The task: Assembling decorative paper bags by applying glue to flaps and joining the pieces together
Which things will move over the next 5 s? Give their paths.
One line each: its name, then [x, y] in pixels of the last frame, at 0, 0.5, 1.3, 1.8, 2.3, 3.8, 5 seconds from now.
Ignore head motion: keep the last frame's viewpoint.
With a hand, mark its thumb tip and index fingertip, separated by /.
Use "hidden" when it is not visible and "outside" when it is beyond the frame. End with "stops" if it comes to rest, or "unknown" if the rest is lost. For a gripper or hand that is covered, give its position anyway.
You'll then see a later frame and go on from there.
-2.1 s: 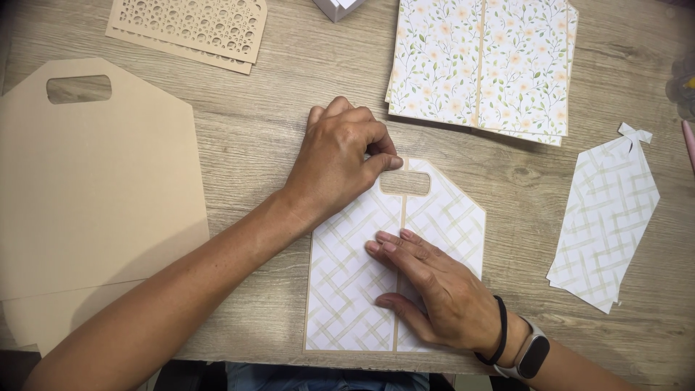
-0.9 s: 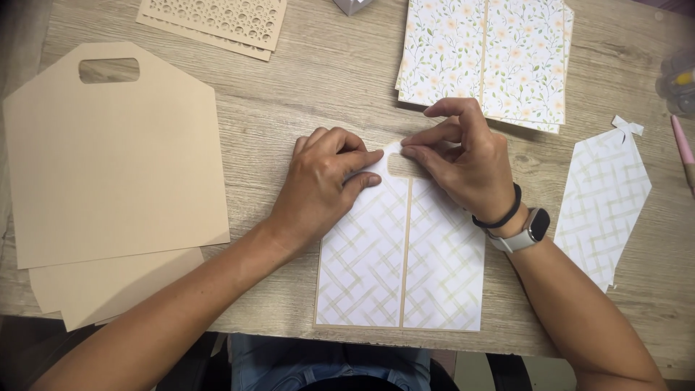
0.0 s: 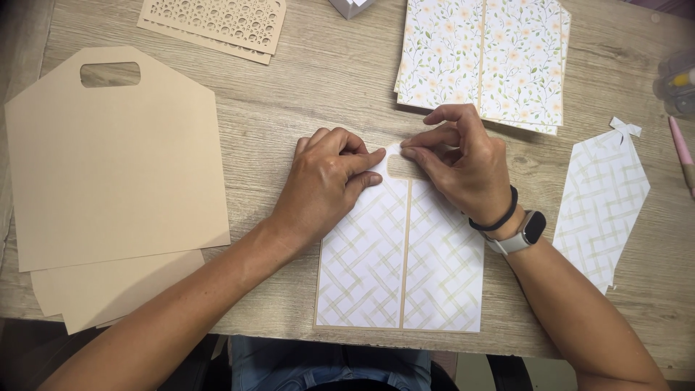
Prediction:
plaid-covered bag panel with handle: [405, 247] [405, 249] [409, 252] [410, 261] [399, 269] [411, 287] [497, 198]
left hand: [376, 179]/[380, 160] [369, 176]/[388, 157] [376, 186]/[405, 162] [338, 201]/[355, 171] [349, 258]/[349, 197] [329, 319]/[348, 191] [383, 149]/[396, 69]
right hand: [408, 147]/[428, 121] [419, 162]/[426, 128] [427, 190]/[439, 144] [402, 231]/[399, 181] [365, 243]/[377, 161] [467, 356]/[498, 286] [579, 168]/outside

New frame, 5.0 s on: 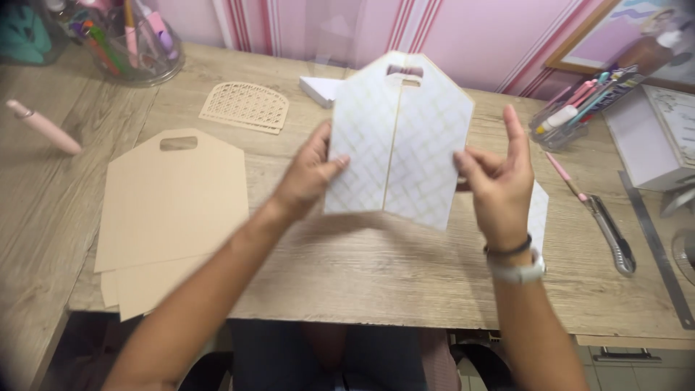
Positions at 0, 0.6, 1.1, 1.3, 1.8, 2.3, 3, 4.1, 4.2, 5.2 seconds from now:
plaid-covered bag panel with handle: [395, 143] [415, 116] stops
kraft bag panel with handle: [174, 203] [174, 203] [184, 197] [184, 197] [245, 157] [410, 164] [386, 203] [364, 250] [362, 246] [364, 238]
plaid paper half-panel: [539, 217] [539, 217] [539, 217] [539, 217] [539, 217] [539, 217] [539, 217] [539, 217] [539, 217] [397, 186]
left hand: [350, 160]/[352, 117] [364, 126]/[346, 92] [182, 227]/[103, 196] [163, 230]/[96, 206] [148, 193]/[131, 145] [371, 208]/[376, 156] [389, 103]/[400, 115] [333, 261]/[301, 199] [330, 258]/[301, 204] [445, 232]/[375, 150]
right hand: [458, 155]/[513, 112] [465, 108]/[494, 88] [363, 185]/[342, 190] [264, 199]/[263, 188] [307, 180]/[297, 159] [390, 201]/[369, 189] [382, 222]/[369, 221] [477, 206]/[472, 185] [510, 193]/[545, 173] [408, 189]/[445, 130]

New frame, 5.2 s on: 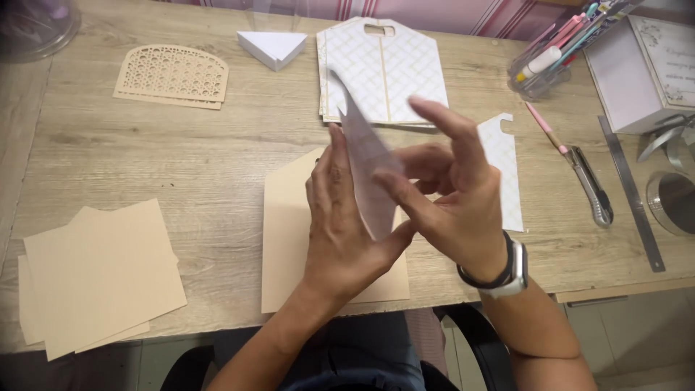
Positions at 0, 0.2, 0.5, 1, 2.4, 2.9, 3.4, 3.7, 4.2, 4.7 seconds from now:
plaid paper half-panel: [367, 163] [351, 179] [285, 203] [303, 218] [311, 173] [319, 168] [330, 179] [334, 183] [341, 202] [342, 212]
white glue bottle with yellow tip: [540, 63] [540, 63] [540, 63] [558, 47] [370, 275] [352, 291] [354, 256] [357, 231] [364, 196] [382, 165]
left hand: [424, 222]/[333, 133] [394, 229]/[328, 136] [231, 211]/[309, 160] [249, 190]/[322, 164] [254, 171]/[313, 128] [268, 173]/[314, 137] [281, 188]/[321, 144] [290, 195]/[331, 149] [301, 213]/[340, 167] [306, 228]/[345, 168]
right hand: [376, 182]/[417, 104] [367, 182]/[387, 126] [553, 49]/[588, 53] [575, 50]/[563, 84] [371, 278]/[382, 262] [350, 298]/[360, 277] [351, 259]/[366, 240] [353, 236]/[369, 217] [358, 201]/[381, 180] [380, 167]/[399, 148]

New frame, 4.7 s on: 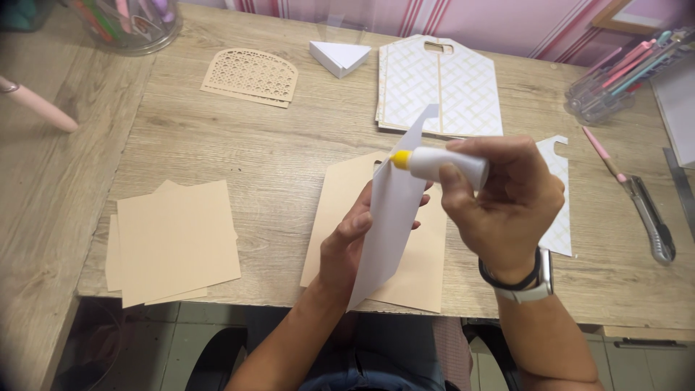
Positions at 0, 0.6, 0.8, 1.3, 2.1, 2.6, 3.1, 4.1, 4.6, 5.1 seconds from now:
plaid paper half-panel: [391, 212] [395, 215] [395, 212] [393, 210] [390, 208] [387, 205] [383, 200] [351, 175] [345, 171] [342, 166]
white glue bottle with yellow tip: [443, 166] [479, 117] [483, 112] [485, 112] [467, 135] [474, 151] [460, 180] [432, 242] [424, 255] [649, 117]
left hand: [369, 216]/[403, 168] [366, 221]/[403, 168] [365, 220]/[404, 169] [364, 219]/[405, 169] [360, 217]/[401, 167] [357, 216]/[400, 165] [350, 206]/[390, 163] [314, 170]/[365, 127] [303, 166]/[357, 120] [302, 173]/[349, 122]
right hand: [444, 165]/[465, 149] [482, 110]/[496, 107] [489, 102]/[498, 104] [494, 101]/[502, 106] [473, 127]/[483, 122] [481, 143]/[490, 143] [469, 173]/[475, 170] [438, 239]/[443, 233] [426, 255]/[436, 246] [680, 109]/[681, 143]

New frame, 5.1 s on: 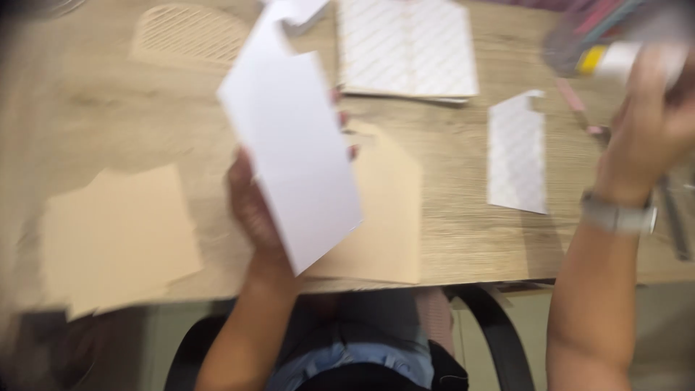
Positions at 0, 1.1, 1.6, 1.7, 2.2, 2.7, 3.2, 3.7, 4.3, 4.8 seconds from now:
kraft bag panel with handle: [364, 212] [364, 212] [340, 207] [349, 207] [350, 226] [357, 220] stops
plaid paper half-panel: [293, 141] [351, 122] [520, 132] [520, 150] [414, 228] [406, 226] [395, 213] stops
white glue bottle with yellow tip: [624, 62] [578, 44] [578, 44] [578, 44] [578, 44] hidden hidden hidden hidden hidden
left hand: [242, 154]/[298, 88] [405, 186]/[239, 69] [320, 173]/[356, 135] [325, 223]/[347, 173] [351, 226]/[351, 192] [352, 215]/[337, 189] [357, 214]/[355, 174] [367, 220]/[355, 176] stops
right hand: [655, 51]/[655, 88] [398, 200]/[428, 186] [554, 168]/[566, 177] [560, 179]/[560, 181] [456, 231]/[452, 239] [444, 225]/[442, 235] [440, 226]/[438, 236] stops

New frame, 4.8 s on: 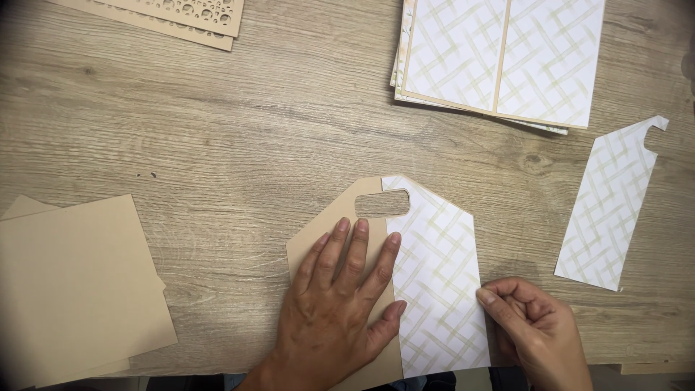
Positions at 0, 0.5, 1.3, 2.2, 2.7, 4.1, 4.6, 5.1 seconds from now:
kraft bag panel with handle: [383, 285] [384, 287] [384, 286] [385, 286] [385, 287] [385, 257] [381, 264] [384, 266]
plaid paper half-panel: [437, 281] [436, 280] [436, 280] [436, 280] [433, 281] [438, 271] [431, 267] [435, 266]
left hand: [404, 303]/[397, 239] [405, 289]/[402, 210] [399, 275]/[401, 209] [402, 275]/[400, 210] [403, 282]/[417, 221] [406, 307]/[421, 183] [403, 304]/[416, 181] [413, 269]/[412, 187]
right hand: [484, 295]/[482, 302] [481, 291]/[477, 303] [479, 293]/[479, 300] [479, 292]/[479, 302] [475, 290]/[478, 304] [436, 240]/[471, 173] [387, 254]/[444, 154] [400, 288]/[467, 194]

